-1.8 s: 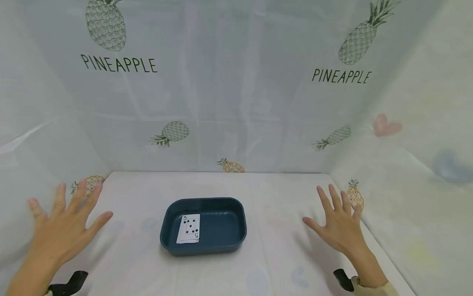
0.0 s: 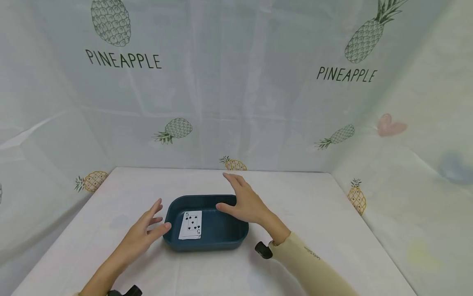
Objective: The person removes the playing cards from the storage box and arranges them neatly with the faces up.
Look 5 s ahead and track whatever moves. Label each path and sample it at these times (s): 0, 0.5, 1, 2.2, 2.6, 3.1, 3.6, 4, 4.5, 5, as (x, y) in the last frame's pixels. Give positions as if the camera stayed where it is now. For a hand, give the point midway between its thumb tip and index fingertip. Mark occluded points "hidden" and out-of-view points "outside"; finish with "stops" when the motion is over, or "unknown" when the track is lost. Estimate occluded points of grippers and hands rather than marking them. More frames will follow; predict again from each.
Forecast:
five of spades playing card: (193, 223) (193, 223) (193, 223) (195, 222) (196, 222) (197, 222) (200, 218) (206, 213) (242, 194) (263, 202)
left hand: (164, 212) (171, 222) (172, 226) stops
right hand: (220, 191) (204, 200) (196, 210) (196, 225) (195, 225) (196, 226) (201, 221) (207, 215) (242, 198) (265, 204)

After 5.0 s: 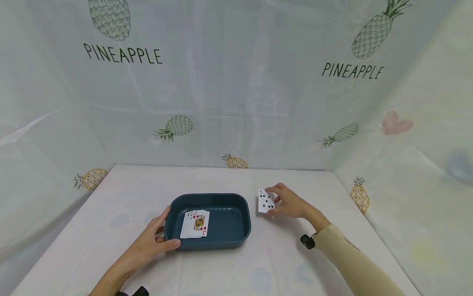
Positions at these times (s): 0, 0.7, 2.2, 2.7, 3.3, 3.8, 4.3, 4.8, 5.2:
right hand: (268, 204) (267, 212) (266, 212) (264, 200) (218, 200) (201, 217) (199, 222) (200, 225) (200, 226)

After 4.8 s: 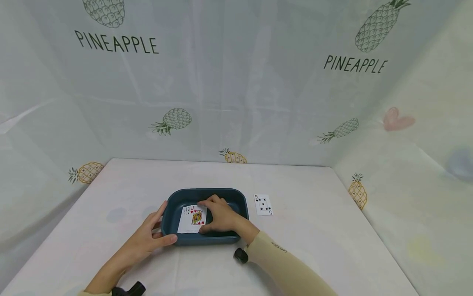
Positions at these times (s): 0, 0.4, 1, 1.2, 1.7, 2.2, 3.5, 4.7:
jack of hearts playing card: (197, 217) (198, 219) (199, 219) (199, 217) (203, 214) (223, 202) (280, 203) (279, 205)
right hand: (197, 220) (198, 222) (198, 222) (197, 221) (202, 217) (224, 204) (284, 206) (282, 209)

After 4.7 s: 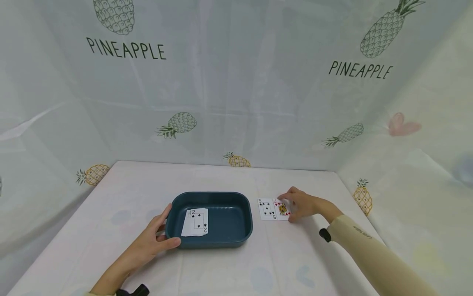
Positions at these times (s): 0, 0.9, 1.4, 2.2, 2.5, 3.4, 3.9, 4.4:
right hand: (286, 213) (286, 213) (285, 213) (283, 212) (268, 198) (205, 219) (202, 225) (201, 226)

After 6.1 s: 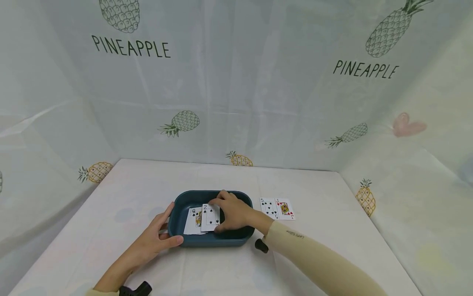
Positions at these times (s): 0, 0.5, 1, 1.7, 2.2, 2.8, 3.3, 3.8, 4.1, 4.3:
black two playing card: (211, 217) (225, 210) (257, 201) (286, 200) (297, 203) (301, 210) stops
right hand: (211, 220) (227, 212) (260, 204) (289, 204) (301, 207) (304, 213) stops

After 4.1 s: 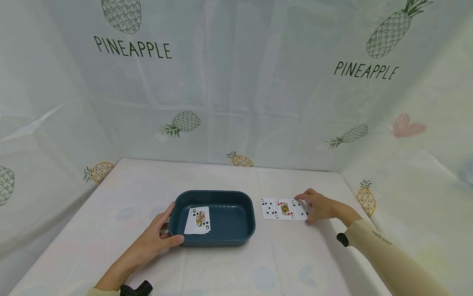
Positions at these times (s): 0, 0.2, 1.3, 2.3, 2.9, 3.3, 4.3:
right hand: (303, 214) (303, 214) (273, 191) (208, 206) (206, 214) (203, 221) (205, 224)

